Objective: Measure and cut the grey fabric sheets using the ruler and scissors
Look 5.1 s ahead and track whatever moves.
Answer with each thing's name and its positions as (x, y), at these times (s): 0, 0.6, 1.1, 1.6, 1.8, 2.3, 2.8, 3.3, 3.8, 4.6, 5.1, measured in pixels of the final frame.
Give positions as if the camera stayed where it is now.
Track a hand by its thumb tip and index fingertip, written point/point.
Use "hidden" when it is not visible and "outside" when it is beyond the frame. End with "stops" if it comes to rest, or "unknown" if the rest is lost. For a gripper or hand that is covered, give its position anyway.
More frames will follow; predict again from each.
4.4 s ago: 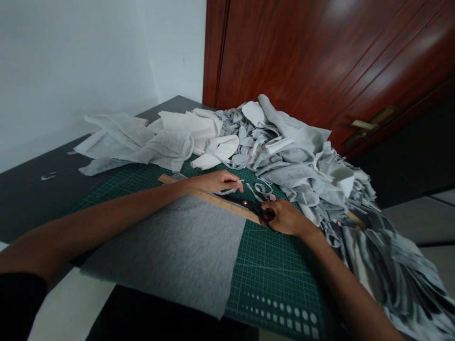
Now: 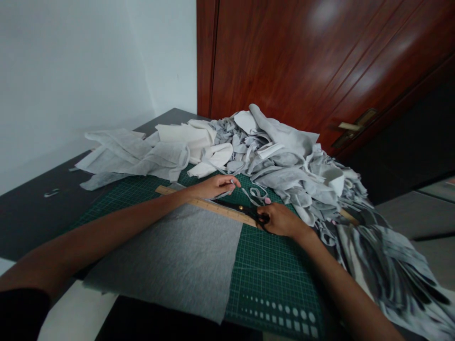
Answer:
left hand: (234, 187)/(238, 189) (190, 143)/(198, 146) unknown

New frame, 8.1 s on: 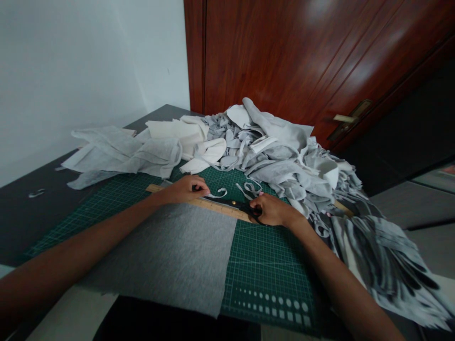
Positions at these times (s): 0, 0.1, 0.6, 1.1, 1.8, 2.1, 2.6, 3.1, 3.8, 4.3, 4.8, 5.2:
right hand: (252, 217)/(258, 218) (253, 217)/(258, 218) (252, 216)/(258, 218) (252, 216)/(256, 218) (251, 215)/(255, 219) (251, 216)/(255, 219) (250, 215)/(255, 218) (250, 215)/(254, 218) (250, 215)/(255, 218) (251, 214)/(252, 217) (248, 214)/(249, 216) (248, 214)/(249, 216)

